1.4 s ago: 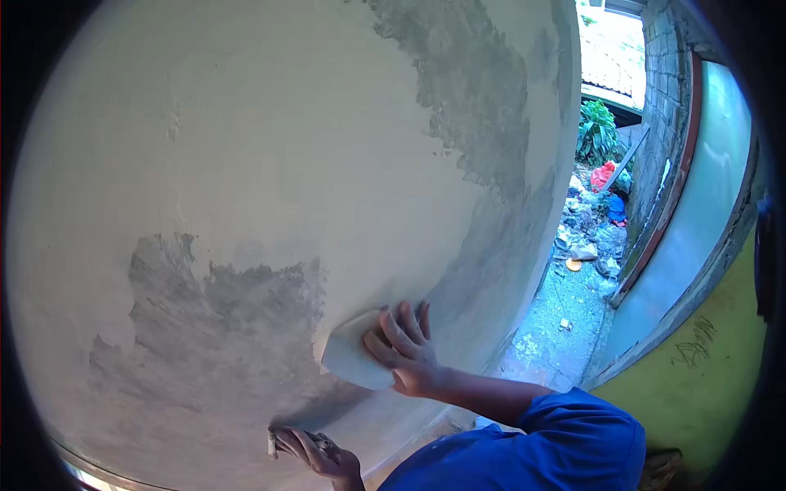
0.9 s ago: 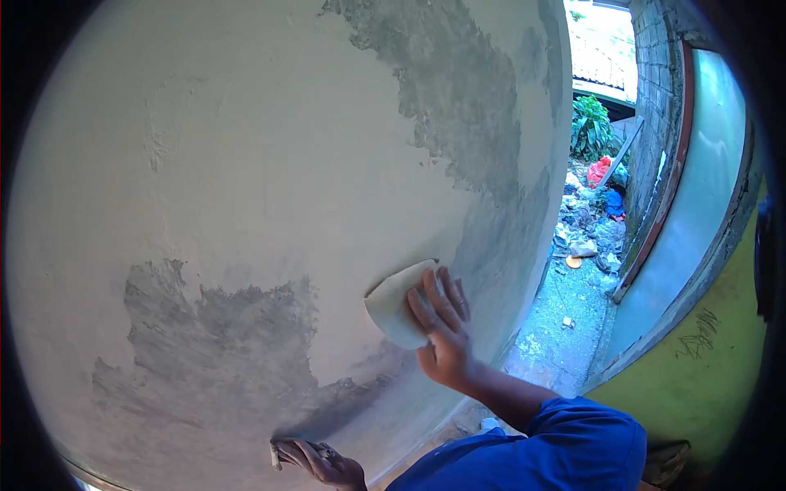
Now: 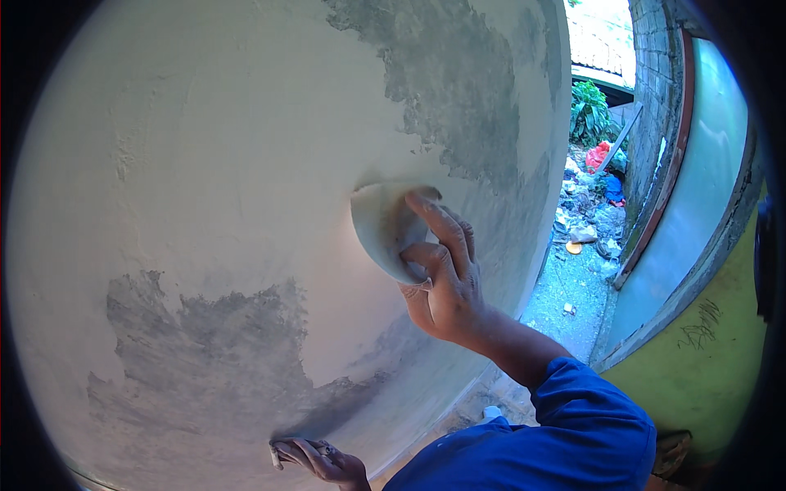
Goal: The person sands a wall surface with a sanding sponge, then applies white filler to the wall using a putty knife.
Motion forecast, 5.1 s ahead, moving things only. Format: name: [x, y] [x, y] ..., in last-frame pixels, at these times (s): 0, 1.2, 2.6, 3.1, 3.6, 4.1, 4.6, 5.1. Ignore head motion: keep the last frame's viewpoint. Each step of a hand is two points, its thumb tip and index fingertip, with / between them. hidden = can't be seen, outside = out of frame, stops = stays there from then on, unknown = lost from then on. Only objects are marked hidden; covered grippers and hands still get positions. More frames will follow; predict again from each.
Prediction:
pale sandpaper sheet: [391, 228] [443, 185] [388, 301] [423, 221] [414, 209] [375, 278] [393, 244] [408, 230]
small folded sandpaper piece: [287, 450] [287, 451] [289, 449] [287, 448] [285, 453] [320, 441] [422, 415] [400, 431]
left hand: [321, 446]/[291, 434] [321, 448]/[290, 435] [321, 445]/[291, 433] [321, 444]/[290, 432] [312, 444]/[275, 451] [347, 432]/[321, 436] [449, 413]/[429, 410] [427, 428]/[405, 424]
right hand: [406, 261]/[411, 255] [444, 217]/[440, 176] [384, 339]/[363, 302] [405, 273]/[401, 224] [401, 263]/[392, 211] [404, 305]/[369, 285] [421, 284]/[385, 266] [421, 271]/[384, 254]

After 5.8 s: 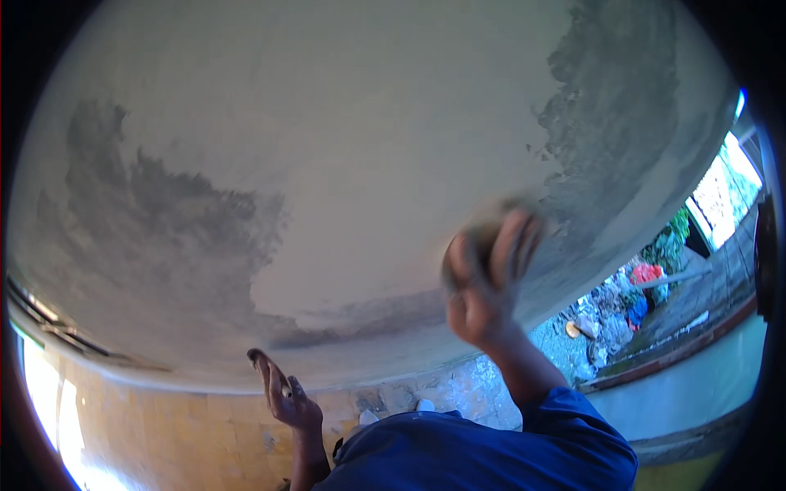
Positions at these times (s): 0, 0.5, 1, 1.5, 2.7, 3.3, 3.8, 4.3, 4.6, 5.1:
pale sandpaper sheet: [489, 243] [480, 251] [496, 233] [482, 232] [446, 296] [436, 287] [447, 280] [459, 282] [468, 250] [462, 253]
small folded sandpaper piece: [262, 363] [257, 356] [263, 347] stops
left hand: [290, 376]/[273, 361] [284, 377]/[272, 356] [291, 378]/[280, 348] [295, 374]/[281, 345] [300, 359]/[281, 339] [293, 358]/[272, 342] stops
right hand: [454, 276]/[444, 236] [447, 282]/[454, 236] [454, 276]/[470, 224] [447, 270]/[453, 223] [428, 320]/[422, 290] [418, 310]/[413, 276] [431, 305]/[426, 269] [444, 305]/[439, 272] [440, 280]/[446, 242] [435, 284]/[441, 245]

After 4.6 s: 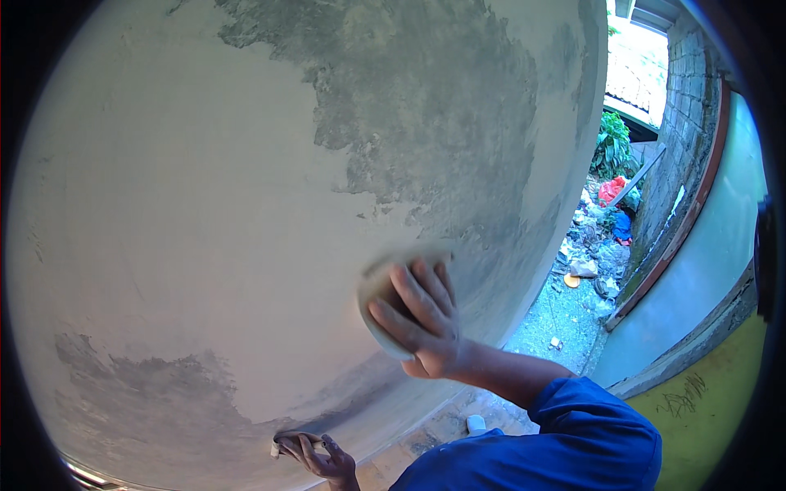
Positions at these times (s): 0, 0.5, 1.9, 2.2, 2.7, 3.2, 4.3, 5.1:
pale sandpaper sheet: [398, 301] [395, 305] [391, 261] [364, 365] [356, 348] [367, 351] [407, 342] [519, 181]
small folded sandpaper piece: [291, 442] [289, 442] [292, 439] [293, 438] [292, 436] [293, 433] [330, 430] [393, 376]
left hand: [323, 440]/[295, 435] [322, 440]/[294, 433] [327, 437]/[302, 430] [329, 437]/[303, 431] [332, 434]/[310, 428] [329, 441]/[315, 435] [365, 438]/[355, 436] [423, 383]/[417, 380]
right hand: [391, 334]/[370, 308] [390, 339]/[368, 312] [385, 309]/[350, 280] [366, 388]/[331, 380] [358, 368]/[319, 358] [372, 374]/[336, 366] [420, 359]/[388, 356] [517, 217]/[509, 185]

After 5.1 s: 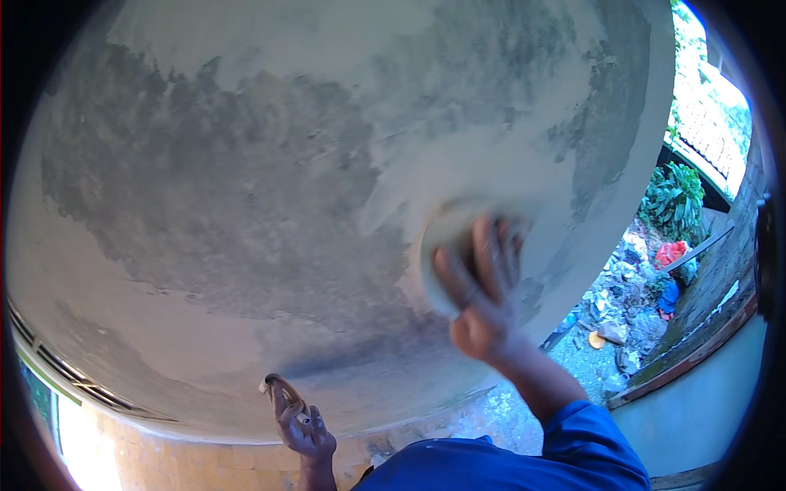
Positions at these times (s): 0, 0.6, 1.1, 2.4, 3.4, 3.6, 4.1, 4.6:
pale sandpaper sheet: [464, 252] [483, 285] [491, 198] [532, 121] [527, 108] [544, 48] [558, 0] outside
small folded sandpaper piece: [281, 390] [331, 394] [344, 385] [332, 393] [350, 393] [352, 389] [373, 383] [355, 394]
left hand: [307, 408]/[298, 403] [355, 407]/[349, 408] [376, 398]/[362, 402] [365, 402]/[350, 407] [389, 409]/[370, 405] [382, 404]/[366, 405] [403, 402]/[386, 403] [392, 410]/[375, 408]
right hand: [452, 294]/[431, 258] [475, 313]/[461, 286] [471, 252]/[466, 199] [514, 181]/[517, 119] [517, 191]/[522, 128] [532, 129]/[544, 63] [551, 78]/[565, 14] [561, 47]/outside

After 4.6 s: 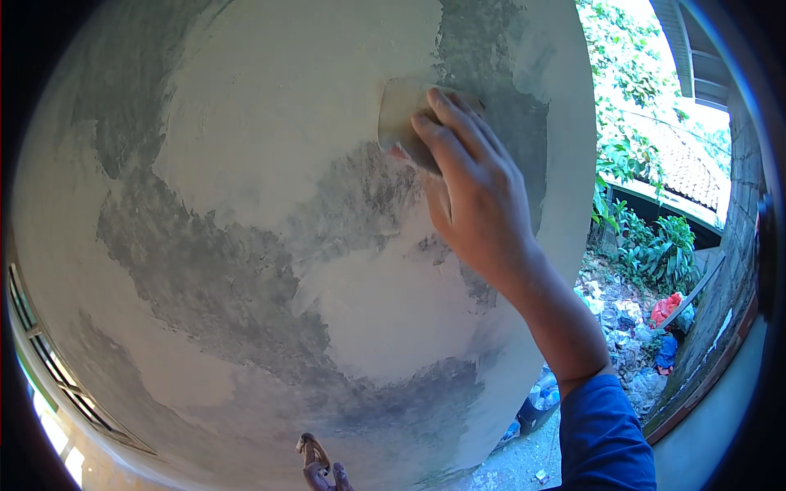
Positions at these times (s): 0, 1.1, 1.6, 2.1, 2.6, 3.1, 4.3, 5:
pale sandpaper sheet: [420, 120] [360, 153] [367, 255] [399, 300] [443, 333] [518, 303] [499, 342] [469, 386]
small folded sandpaper piece: [312, 449] outside outside [330, 470] [351, 462] [377, 454] [388, 454] [373, 464]
left hand: [344, 467]/[329, 464] outside outside [355, 483]/[346, 484] [377, 474]/[366, 476] [402, 466]/[391, 466] [415, 464]/[402, 467] [395, 468]/[382, 473]
right hand: [433, 170]/[423, 113] [351, 187]/[335, 130] [375, 289]/[339, 254] [408, 335]/[380, 298] [441, 363]/[428, 327] [497, 337]/[504, 300] [484, 373]/[478, 343] [465, 400]/[447, 383]

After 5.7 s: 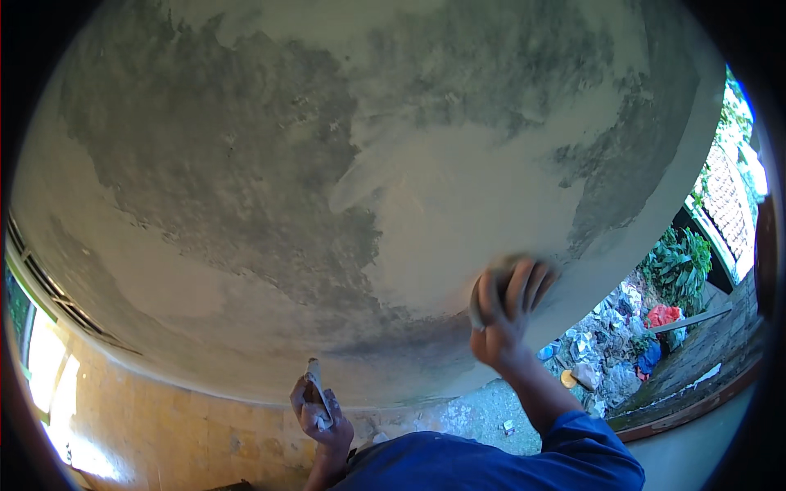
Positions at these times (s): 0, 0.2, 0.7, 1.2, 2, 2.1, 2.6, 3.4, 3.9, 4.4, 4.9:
pale sandpaper sheet: [506, 288] [515, 263] [488, 242] [554, 146] [523, 228] [543, 170] [550, 177] [553, 175] [508, 158] [609, 53] [615, 47]
small folded sandpaper piece: [316, 390] [309, 387] [305, 388] [307, 385] [300, 381] [298, 380] [314, 378] [314, 379] [308, 374] stops
left hand: [327, 397]/[317, 402] [318, 394]/[309, 405] [315, 393]/[305, 395] [316, 390]/[296, 365] [316, 397]/[311, 395] [317, 395]/[312, 397] [329, 389]/[316, 369] [329, 390]/[313, 370] [324, 392]/[308, 373] [317, 390]/[300, 368] [320, 384]/[304, 364]
right hand: [485, 306]/[481, 273] [480, 295]/[483, 256] [451, 282]/[440, 236] [505, 207]/[535, 128] [509, 257]/[524, 194] [527, 211]/[546, 138] [527, 210]/[549, 144] [538, 213]/[562, 144] [489, 208]/[480, 129] [559, 94]/[597, 22] [584, 91]/[611, 19]

